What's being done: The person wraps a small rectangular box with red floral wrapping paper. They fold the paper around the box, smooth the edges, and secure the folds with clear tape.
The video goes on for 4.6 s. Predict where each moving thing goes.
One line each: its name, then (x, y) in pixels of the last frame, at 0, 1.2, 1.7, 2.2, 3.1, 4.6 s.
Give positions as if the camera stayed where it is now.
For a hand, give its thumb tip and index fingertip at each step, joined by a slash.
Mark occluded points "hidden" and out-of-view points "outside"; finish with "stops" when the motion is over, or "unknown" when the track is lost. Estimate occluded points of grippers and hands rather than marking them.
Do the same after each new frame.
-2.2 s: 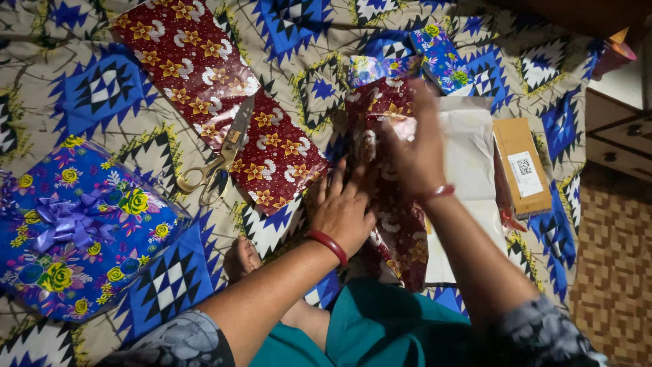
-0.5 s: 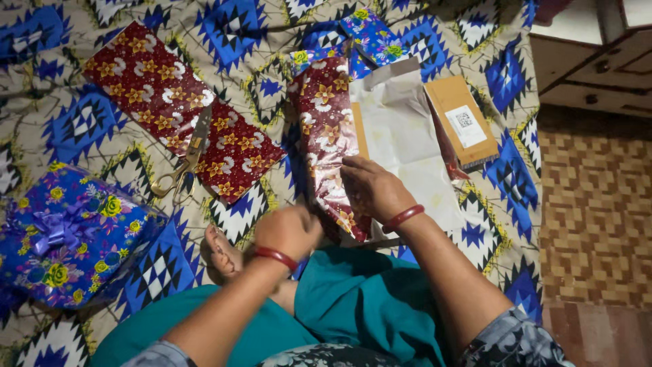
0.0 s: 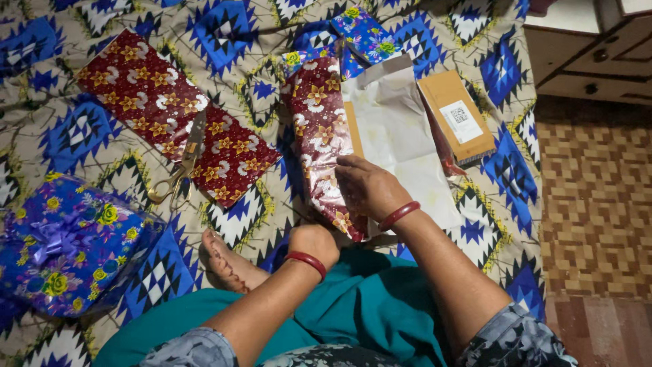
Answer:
left hand: (330, 244)/(322, 246) (312, 244)/(306, 242) (309, 247)/(302, 250) (321, 235)/(300, 187) (342, 252)/(319, 200) (340, 250)/(325, 189)
right hand: (348, 191)/(336, 170) (347, 188)/(336, 171) (351, 197)/(336, 171) (345, 198)/(332, 170) (298, 185)/(292, 147) (374, 184)/(381, 170)

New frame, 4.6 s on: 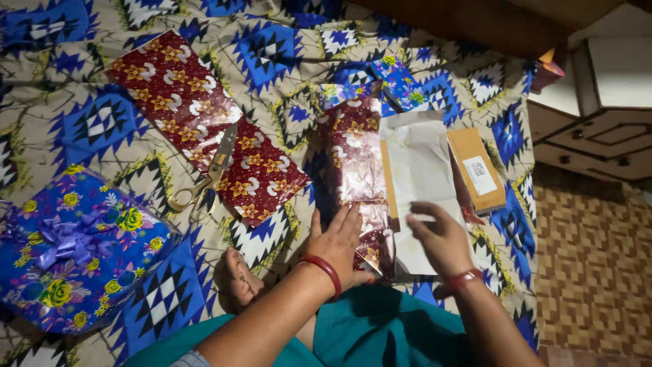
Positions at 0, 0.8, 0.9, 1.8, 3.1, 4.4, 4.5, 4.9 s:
right hand: (409, 218)/(412, 205) (380, 218)/(388, 218) (379, 219)/(390, 218) (381, 218)/(389, 221) (391, 252)/(400, 241) (387, 196)/(385, 201) (387, 198)/(388, 204) (388, 200)/(394, 202)

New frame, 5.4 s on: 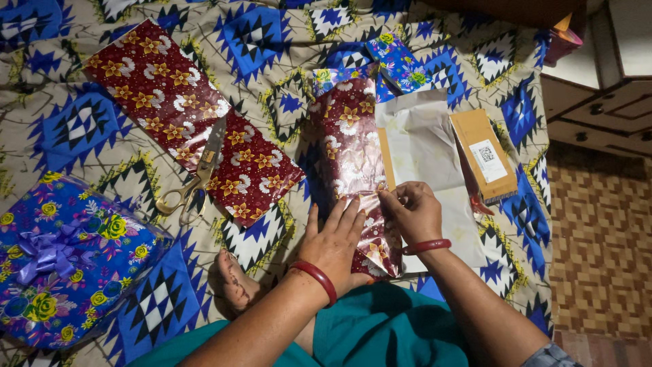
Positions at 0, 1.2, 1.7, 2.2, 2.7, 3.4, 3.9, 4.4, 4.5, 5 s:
left hand: (371, 282)/(361, 211) (371, 283)/(372, 220) stops
right hand: (382, 193)/(393, 201) (465, 201)/(477, 203) (453, 204)/(470, 206) (448, 184)/(460, 179) (425, 167)/(400, 170) (407, 162)/(384, 164) (405, 154)/(382, 155) (409, 148)/(385, 149) (409, 147)/(385, 147) (403, 131)/(378, 131)

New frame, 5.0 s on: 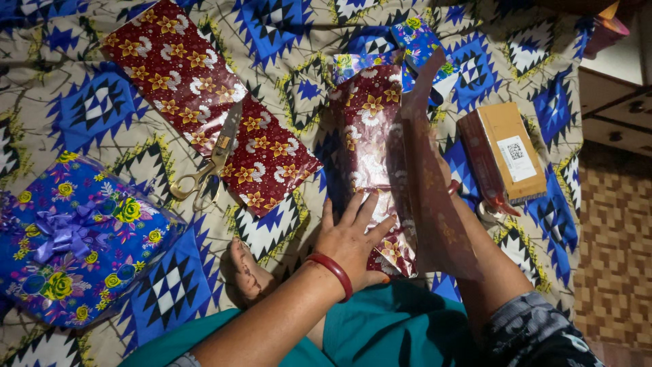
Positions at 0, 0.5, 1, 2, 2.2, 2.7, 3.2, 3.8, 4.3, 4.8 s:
box in red floral wrapping paper: (385, 170) (381, 169) (380, 167) (378, 173) (380, 174) (380, 175) (393, 109) (375, 194) (356, 209) (365, 206)
left hand: (386, 280)/(393, 216) (387, 282)/(387, 223) (373, 278)/(371, 239) (381, 217)/(342, 193) (377, 225)/(345, 184) (372, 222)/(343, 183) (294, 94)/(243, 59) (375, 212)/(374, 173) (364, 223)/(367, 177) (360, 219)/(360, 172)
right hand: (427, 123)/(400, 123) (405, 133)/(407, 109) (398, 160)/(406, 135) (409, 160)/(381, 146) (398, 168)/(379, 151) (388, 166)/(354, 173) (405, 172)/(437, 132) (374, 227)/(378, 167) (404, 228)/(407, 181) (496, 250)/(482, 225)

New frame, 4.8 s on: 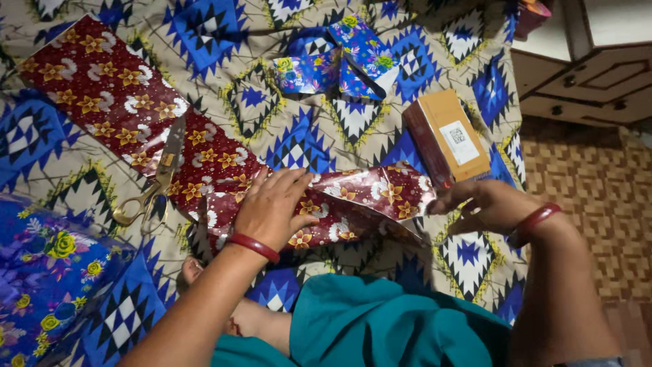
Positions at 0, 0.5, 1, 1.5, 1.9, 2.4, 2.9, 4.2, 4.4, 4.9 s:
left hand: (314, 220)/(308, 173) (316, 216)/(310, 170) (315, 218)/(310, 172) (313, 218)/(309, 171) (317, 218)/(311, 170) (317, 219)/(309, 170) (315, 219)/(310, 173) (309, 202)/(303, 192) (314, 207)/(310, 168) (339, 270)/(326, 194)
right hand: (447, 234)/(433, 210) (439, 265)/(423, 229) (457, 203)/(452, 200) (423, 171)/(439, 158) (394, 177)/(395, 165) (342, 201)/(347, 183) (345, 202)/(348, 193) (339, 200)/(352, 192) (340, 199)/(354, 190) (339, 188)/(348, 184)

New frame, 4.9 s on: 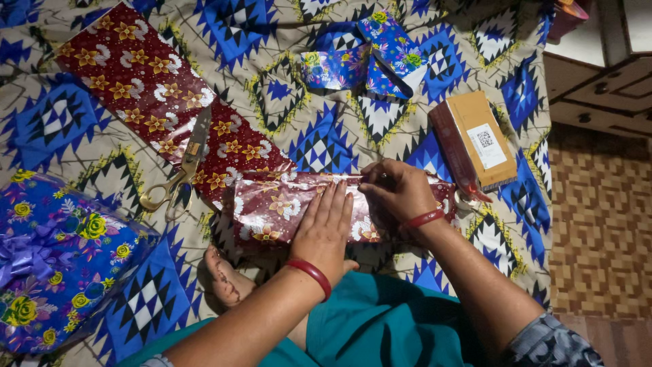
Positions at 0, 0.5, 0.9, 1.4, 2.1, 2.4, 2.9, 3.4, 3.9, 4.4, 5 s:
box in red floral wrapping paper: (342, 208) (343, 209) (347, 210) (345, 208) (345, 209) (348, 209) (347, 207) (352, 206) (354, 204) stops
left hand: (357, 269)/(349, 192) (353, 237)/(352, 194) (353, 263)/(351, 194) (353, 266)/(350, 192) (351, 265)/(348, 195) (352, 262)/(349, 190) (307, 255)/(303, 162) (262, 159)/(244, 151) (291, 189)/(278, 164) (285, 193)/(273, 180) (255, 171)/(249, 160)
right hand: (362, 188)/(371, 184) (319, 236)/(333, 180) (347, 220)/(363, 172) (417, 179)/(445, 145) (348, 256)/(353, 175) (352, 248)/(359, 171) (354, 248)/(358, 172) (360, 246)/(367, 169) (365, 243)/(368, 167) stops

